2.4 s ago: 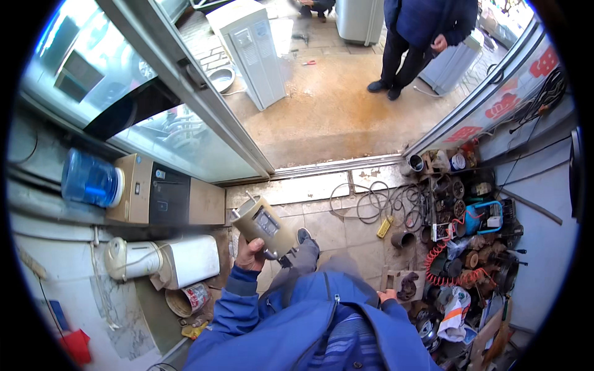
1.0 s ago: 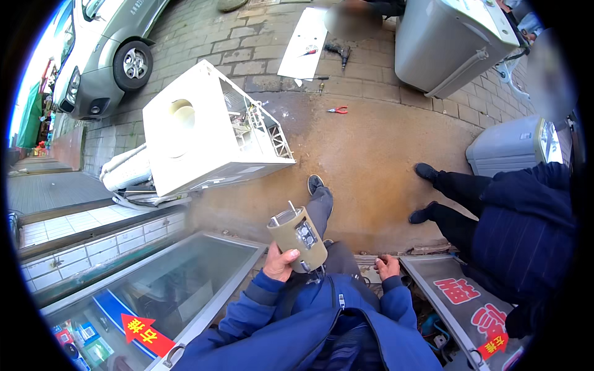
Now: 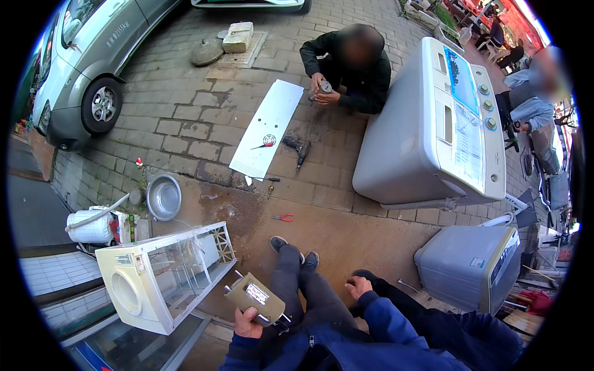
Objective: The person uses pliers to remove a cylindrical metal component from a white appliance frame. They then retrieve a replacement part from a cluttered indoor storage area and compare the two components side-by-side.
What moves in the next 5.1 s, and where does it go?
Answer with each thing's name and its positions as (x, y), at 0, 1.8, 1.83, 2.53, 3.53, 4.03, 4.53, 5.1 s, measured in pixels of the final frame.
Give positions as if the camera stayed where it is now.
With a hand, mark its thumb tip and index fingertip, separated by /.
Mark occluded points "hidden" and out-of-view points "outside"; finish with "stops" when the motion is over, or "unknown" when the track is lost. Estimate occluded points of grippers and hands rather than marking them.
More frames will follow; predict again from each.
olive foam-wrapped cylindrical tank: (255, 300) (246, 170) (247, 167) (310, 115) (319, 113) (306, 102) stops
shiny steel cylindrical tank: (321, 90) (298, 133) (297, 139) (330, 141) (330, 139) (340, 138) (338, 139) (333, 134)
left hand: (253, 308)/(250, 290) (239, 171)/(233, 162) (239, 169)/(234, 159) (291, 115)/(303, 105) (305, 114)/(311, 107) (295, 137)/(301, 132) (289, 142)/(296, 136) (297, 127)/(285, 121)
right hand: (345, 285)/(348, 281) (319, 119)/(312, 112) (320, 123)/(312, 117) (330, 151)/(317, 145) (327, 156)/(319, 147) (325, 155)/(319, 147) (326, 156)/(318, 147) (330, 152)/(320, 145)

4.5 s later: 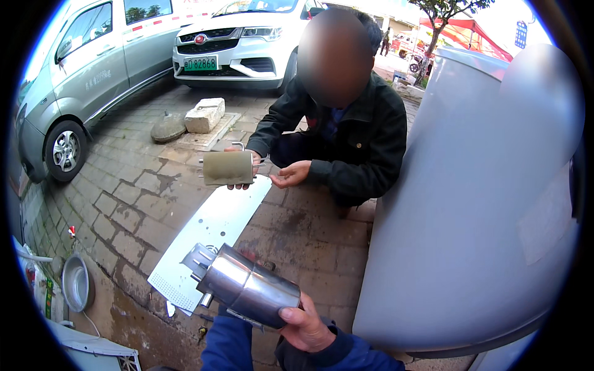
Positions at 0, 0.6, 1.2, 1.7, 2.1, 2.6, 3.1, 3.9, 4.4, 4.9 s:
olive foam-wrapped cylindrical tank: (228, 168) (228, 168) (246, 168) (136, 241) (107, 314) (91, 314) (89, 303) (96, 299) stops
shiny steel cylindrical tank: (249, 288) (258, 279) (267, 258) (265, 250) (217, 249) (133, 255) (131, 276) (126, 279) (132, 276) (133, 276)
left hand: (223, 262)/(239, 252) (234, 233)/(218, 221) (265, 179)/(227, 169) (113, 239)/(129, 229) (84, 308)/(104, 295) (84, 305)/(101, 293) (80, 302)/(99, 289) (81, 295)/(103, 280) (86, 296)/(107, 285) (86, 296)/(106, 284)
right hand: (280, 309)/(266, 283) (292, 300)/(273, 277) (298, 280)/(281, 259) (300, 277)/(271, 253) (229, 259)/(209, 252) (139, 293)/(141, 256) (138, 289)/(137, 272) (129, 283)/(127, 273) (136, 283)/(135, 270) (136, 273)/(134, 268)

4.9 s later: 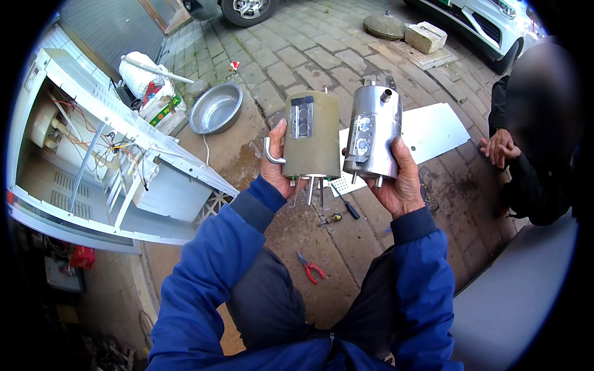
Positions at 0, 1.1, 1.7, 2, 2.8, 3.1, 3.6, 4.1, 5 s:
olive foam-wrapped cylindrical tank: (312, 135) (309, 140) (311, 142) (311, 142) (312, 141) (310, 142) (312, 144) (314, 151) (314, 154)
shiny steel cylindrical tank: (373, 133) (375, 137) (376, 140) (376, 139) (376, 138) (372, 137) (375, 139) (373, 147) (376, 157)
left hand: (278, 120)/(312, 121) (274, 121)/(312, 124) (274, 120)/(311, 124) (275, 121)/(311, 125) (281, 121)/(313, 125) (278, 122)/(312, 124) (281, 122)/(312, 123) (284, 137)/(317, 130) (288, 158)/(322, 131)
right hand: (398, 134)/(369, 126) (401, 137)/(368, 129) (405, 139)/(370, 128) (405, 138)/(370, 128) (408, 135)/(368, 128) (401, 134)/(368, 127) (405, 134)/(367, 127) (396, 146)/(367, 132) (400, 167)/(368, 133)

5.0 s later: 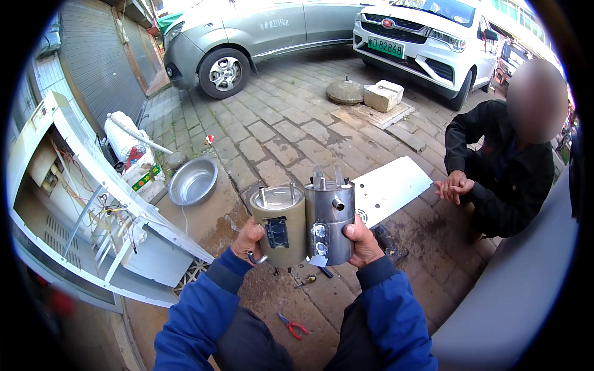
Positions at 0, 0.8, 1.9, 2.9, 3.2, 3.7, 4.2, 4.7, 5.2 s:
olive foam-wrapped cylindrical tank: (280, 225) (277, 231) (264, 211) (275, 217) stops
shiny steel cylindrical tank: (329, 223) (329, 229) (320, 230) (342, 206) (331, 211) (333, 208) (333, 209) (335, 209) (338, 205)
left hand: (259, 230)/(287, 206) (260, 244)/(280, 206) (227, 197)/(263, 188) (251, 197)/(287, 199) (253, 199)/(279, 201) stops
right hand: (347, 228)/(323, 204) (345, 246)/(322, 207) (336, 212)/(326, 204) (341, 208)/(337, 198) (344, 197)/(327, 204) (352, 195)/(332, 198) (352, 193)/(330, 198) (353, 193)/(331, 198) (363, 192)/(329, 195)

